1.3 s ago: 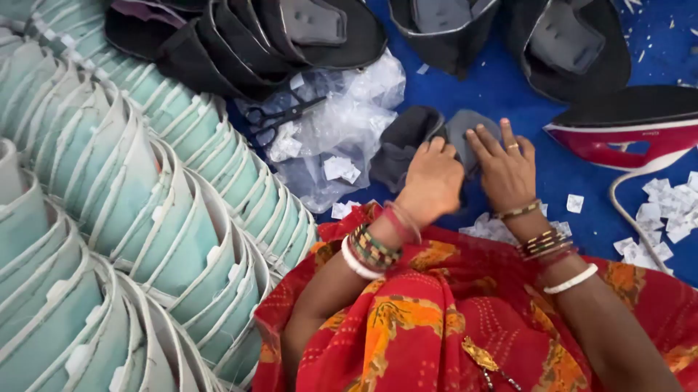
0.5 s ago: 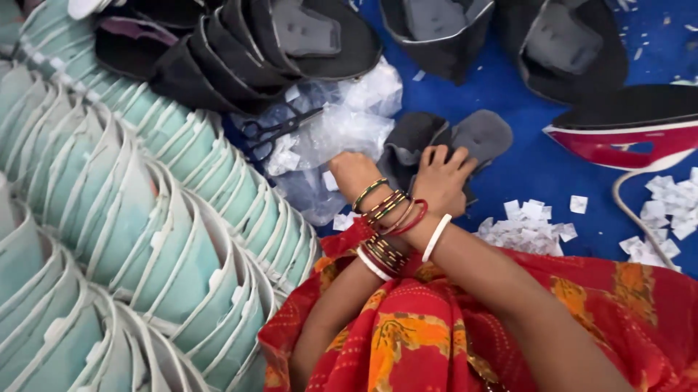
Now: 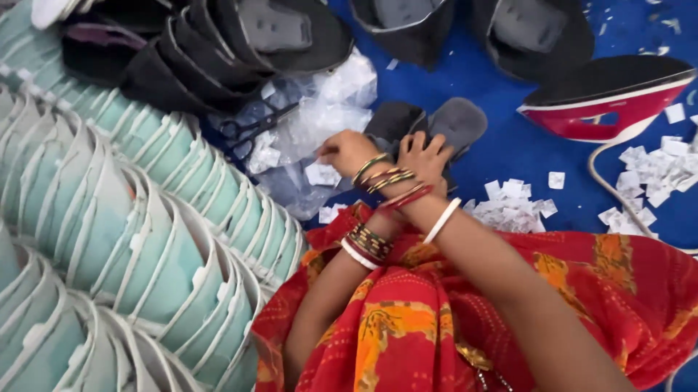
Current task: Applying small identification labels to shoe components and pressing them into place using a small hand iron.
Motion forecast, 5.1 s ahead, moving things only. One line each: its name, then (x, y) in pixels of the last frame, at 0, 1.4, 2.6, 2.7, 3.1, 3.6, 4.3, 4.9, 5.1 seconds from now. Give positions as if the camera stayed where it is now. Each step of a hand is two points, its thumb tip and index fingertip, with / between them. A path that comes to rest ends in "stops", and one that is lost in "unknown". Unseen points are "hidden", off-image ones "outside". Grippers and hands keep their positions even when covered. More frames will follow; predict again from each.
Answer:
pink and white hand iron: (605, 100) (605, 100) (534, 133) (533, 125) (515, 127) (530, 141) (505, 112) (596, 132) (630, 124)
black shoe upper with grey tongue: (420, 133) (411, 148) (409, 155) (413, 154) (406, 154) (415, 162) (417, 162) (441, 167) (456, 182)
small white label: hidden (467, 124) (469, 129) (469, 129) hidden hidden hidden (494, 132) hidden
left hand: (436, 184)/(447, 155) (450, 179)/(465, 127) (447, 183)/(462, 133) (445, 190)/(458, 146) (439, 185)/(449, 161) (431, 188)/(441, 138) (425, 192)/(434, 142) (455, 184)/(465, 171) (470, 177)/(478, 168)
right hand: (322, 160)/(320, 154) (472, 123)/(474, 116) (485, 150)/(518, 132) (480, 133)/(516, 116) (460, 136)/(491, 120) (473, 150)/(505, 136) (455, 118)/(482, 101) (673, 166)/(658, 154) (615, 203)/(580, 185)

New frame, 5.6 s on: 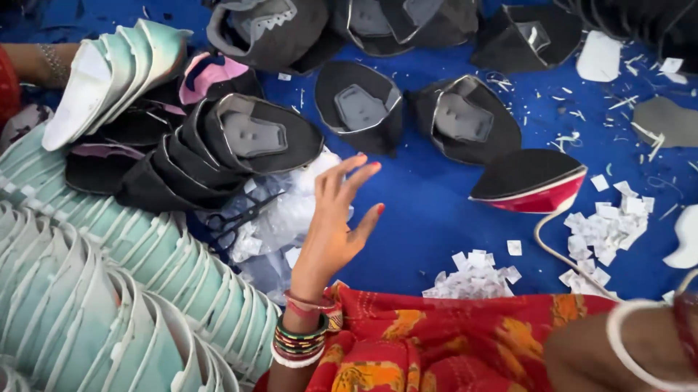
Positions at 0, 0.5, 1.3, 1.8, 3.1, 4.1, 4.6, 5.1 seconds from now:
black shoe upper with grey tongue: (273, 33) (273, 33) (266, 24) (326, 47) (411, 224) (416, 208) (417, 210) (410, 210)
small white label: hidden hidden hidden hidden hidden (277, 170) (289, 166) (292, 168)
left hand: (380, 208)/(373, 164) (369, 205)/(373, 181) (325, 184)/(323, 164) (280, 176)/(256, 143) (423, 234)/(416, 209) (439, 225)/(434, 204) (443, 227)/(442, 209) (445, 231)/(440, 216)
right hand: (490, 145)/(488, 132) (324, 96)/(322, 76) (285, 41)/(281, 34) (321, 118)/(326, 115) (346, 176)/(331, 170) (287, 173)/(278, 169) (299, 167)/(291, 161) (302, 168)/(293, 165)

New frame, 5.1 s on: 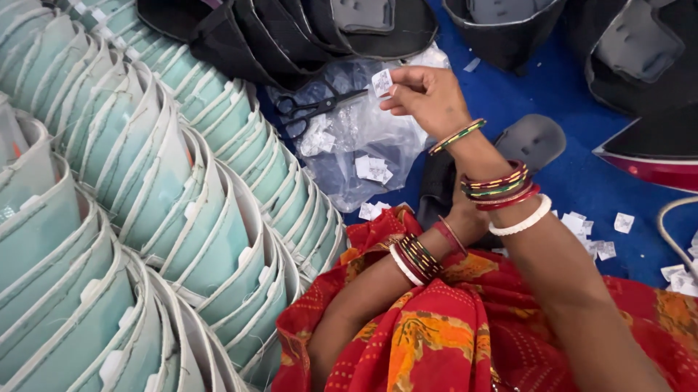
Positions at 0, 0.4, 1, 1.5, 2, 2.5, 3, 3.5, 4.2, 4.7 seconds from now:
black shoe upper with grey tongue: (474, 172) (483, 161) (481, 164) (481, 159) (485, 159) (530, 173) stops
clear plastic bag of labels: (351, 126) (351, 126) (351, 126) (351, 126) (352, 114) (449, 69) (471, 73) (447, 62) (346, 95) (381, 121)
small white label: (382, 82) (380, 178) hidden hidden hidden hidden hidden hidden hidden hidden
left hand: (511, 208)/(511, 191) (495, 180)/(487, 169) (490, 174)/(491, 168) (489, 176)/(489, 168) (497, 171)/(488, 166) (408, 90)/(446, 76) (442, 75)/(429, 52) (414, 66)/(398, 23) (310, 82)/(268, 55) (550, 169)/(604, 105)
right hand: (393, 84)/(383, 78) (388, 175)/(385, 169) (377, 200)/(369, 196) (354, 163)/(356, 160) (329, 120)/(326, 72) (478, 73)/(482, 60) (517, 103)/(530, 109) (495, 103)/(479, 101) (391, 113)/(386, 101) (639, 181)/(637, 174)

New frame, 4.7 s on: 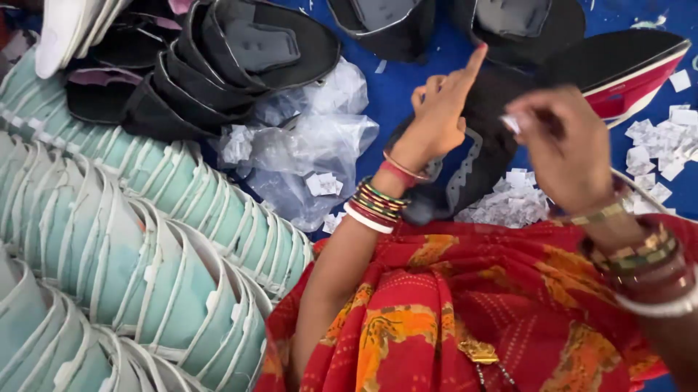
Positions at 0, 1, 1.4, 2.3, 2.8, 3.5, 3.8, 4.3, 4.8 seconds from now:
pink and white hand iron: (619, 74) (619, 74) (619, 74) (494, 108) (466, 99) (468, 110) (454, 95) (456, 94) (592, 101)
black shoe upper with grey tongue: (469, 147) (413, 176) (411, 175) (408, 176) (406, 179) (406, 180) (406, 179) (407, 182) (422, 185)
small white label: (510, 123) (434, 119) (431, 117) (431, 121) (431, 122) (430, 124) (430, 125) (430, 125) (441, 127)
left hand: (462, 128)/(476, 55) (413, 169)/(427, 129) (417, 165)/(428, 122) (416, 174)/(427, 125) (418, 163)/(418, 144) (420, 167)/(409, 151) (416, 168)/(408, 151) (431, 177)/(415, 158) (420, 163)/(424, 149)
right hand: (521, 115)/(517, 109) (435, 113)/(435, 106) (444, 123)/(443, 113) (456, 125)/(489, 102) (424, 115)/(447, 88) (429, 131)/(451, 108) (412, 101)/(433, 76) (445, 88)/(470, 78) (675, 108)/(651, 89)

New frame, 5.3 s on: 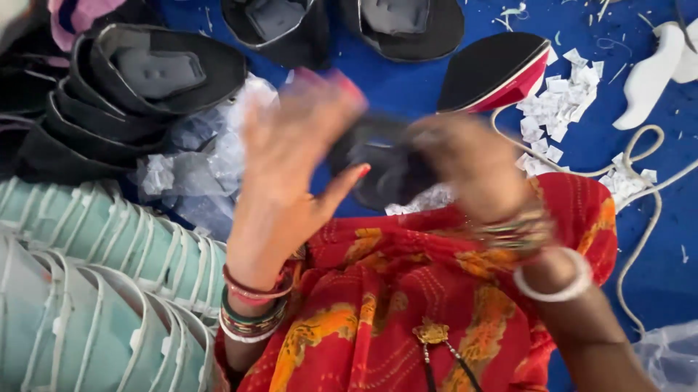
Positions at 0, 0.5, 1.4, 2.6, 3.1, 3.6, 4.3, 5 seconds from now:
black shoe upper with grey tongue: (404, 24) (404, 24) (421, 13) (372, 170) (351, 156) (340, 159) (333, 161) (335, 163)
small white label: (473, 143) (473, 143) hidden hidden (470, 170) (398, 150) (352, 112) (352, 113)
left hand: (363, 172)/(367, 130) (398, 167)/(407, 142) (375, 152)/(387, 136) (374, 147)/(373, 136) (360, 167)/(366, 140) (355, 166)/(357, 137) (359, 167)/(351, 115) (357, 167)/(350, 117)
right hand: (429, 147)/(422, 131) (507, 160)/(482, 138) outside (362, 162)/(349, 136) (479, 179)/(481, 165) (401, 143)/(396, 140) (358, 110)/(357, 108) (381, 140)/(387, 139)

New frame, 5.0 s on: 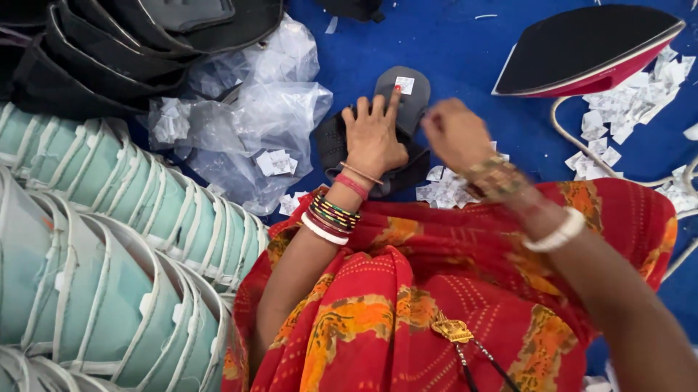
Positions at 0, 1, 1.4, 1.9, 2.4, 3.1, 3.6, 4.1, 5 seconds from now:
pink and white hand iron: (587, 51) (471, 76) (445, 46) (417, 63) (426, 80) (550, 15) stops
black shoe upper with grey tongue: (376, 139) (373, 147) (377, 141) (380, 153) (372, 154) (374, 149) (378, 164) hidden hidden
black shoe upper with grey tongue: (351, 9) (351, 9) (351, 9) (351, 9) (351, 9) (351, 9) (351, 9) (351, 9) (381, 85)
left hand: (394, 146)/(396, 89) (395, 152)/(395, 93) (391, 144)/(394, 130) (372, 158)/(364, 110) (369, 157)/(357, 113) (373, 146)/(361, 125) (396, 134)/(390, 112) (313, 79)/(304, 40) (336, 77)/(350, 72)
right hand: (428, 121)/(433, 119) (423, 88)/(462, 56) (395, 57)/(427, 33) (366, 71)/(401, 50) (380, 83)/(419, 62) (624, 17)/(597, 0) (415, 155)/(430, 115) (445, 53)/(446, 26) (390, 155)/(412, 90)

